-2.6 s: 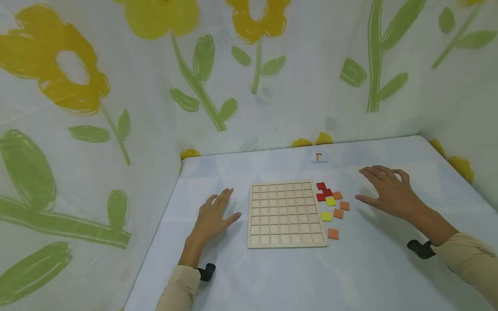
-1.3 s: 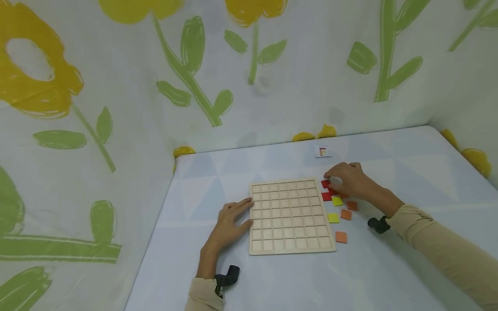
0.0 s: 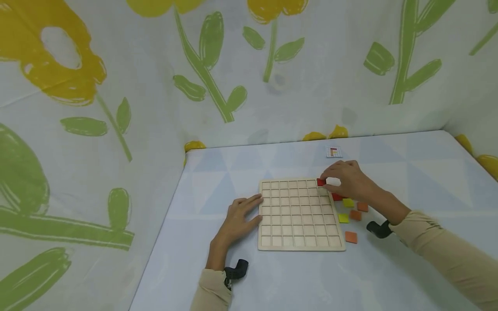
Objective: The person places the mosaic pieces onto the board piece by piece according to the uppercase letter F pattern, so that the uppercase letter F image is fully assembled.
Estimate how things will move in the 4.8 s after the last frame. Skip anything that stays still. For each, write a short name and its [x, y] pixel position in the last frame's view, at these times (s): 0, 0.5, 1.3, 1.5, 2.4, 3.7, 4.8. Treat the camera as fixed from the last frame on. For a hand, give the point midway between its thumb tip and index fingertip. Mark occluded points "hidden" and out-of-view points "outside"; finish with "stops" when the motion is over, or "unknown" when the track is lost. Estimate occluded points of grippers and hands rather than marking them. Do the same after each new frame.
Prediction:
red square tile: [321, 182] [303, 184] [287, 191] stops
right hand: [322, 186] [304, 188] [286, 193] [284, 194] [286, 192] [338, 192] [338, 198]

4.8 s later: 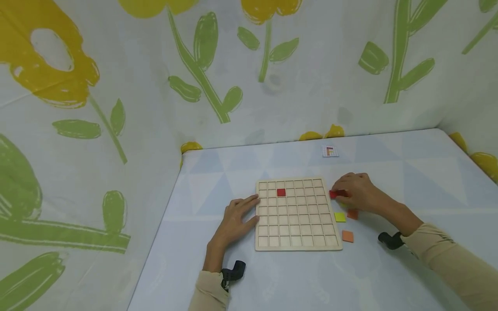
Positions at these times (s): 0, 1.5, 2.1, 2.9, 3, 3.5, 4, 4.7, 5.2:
red square tile: [333, 194] [306, 188] [298, 188] [291, 190] stops
right hand: [333, 197] [306, 192] [298, 192] [290, 194] [289, 194] [289, 194] [288, 194] [294, 192] [308, 192]

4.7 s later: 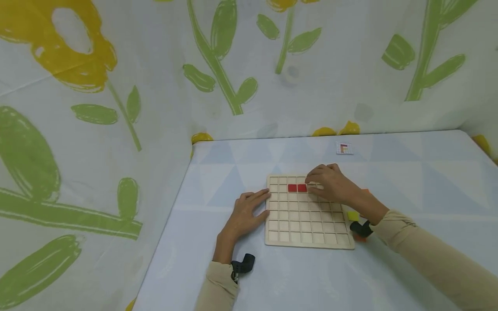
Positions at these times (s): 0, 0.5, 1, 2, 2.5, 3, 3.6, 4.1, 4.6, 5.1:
red square tile: hidden hidden hidden [356, 192] [356, 191] [347, 187] [334, 186] [324, 185] [316, 184] [313, 186]
right hand: [307, 189] [323, 190] [336, 191] [356, 194] [356, 195] [348, 191] [333, 190] [324, 189] [316, 189] [312, 190]

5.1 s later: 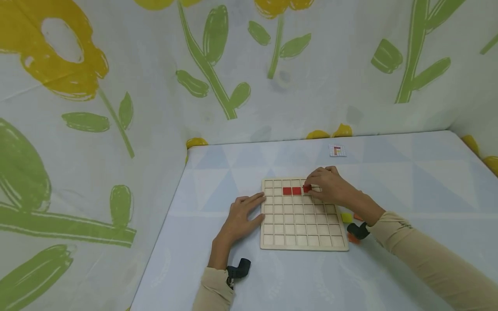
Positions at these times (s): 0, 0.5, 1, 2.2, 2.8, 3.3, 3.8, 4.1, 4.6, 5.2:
right hand: [306, 192] [305, 192] [305, 192] [315, 192] [332, 196] [342, 202] [350, 207] [355, 212] [358, 217] [360, 219]

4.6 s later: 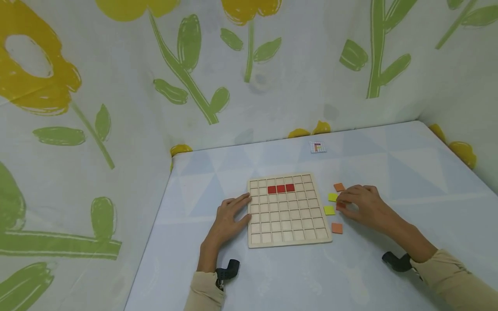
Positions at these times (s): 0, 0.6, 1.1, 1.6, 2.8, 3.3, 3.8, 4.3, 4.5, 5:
orange square tile: [341, 206] [341, 207] [341, 205] [334, 199] [311, 195] [300, 192] [290, 193] [283, 194] [280, 194] [276, 194]
right hand: [337, 209] [339, 211] [339, 209] [332, 204] [309, 199] [298, 197] [289, 197] [280, 198] [278, 198] [272, 199]

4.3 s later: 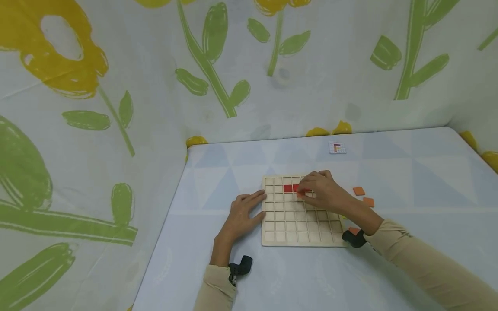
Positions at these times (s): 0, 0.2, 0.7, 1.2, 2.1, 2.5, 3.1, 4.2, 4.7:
orange square tile: [301, 194] [298, 193] [294, 194] [290, 194] stops
right hand: [299, 198] [296, 198] [290, 199] [287, 200] [286, 199] [286, 200] [294, 198] [342, 211] [354, 228]

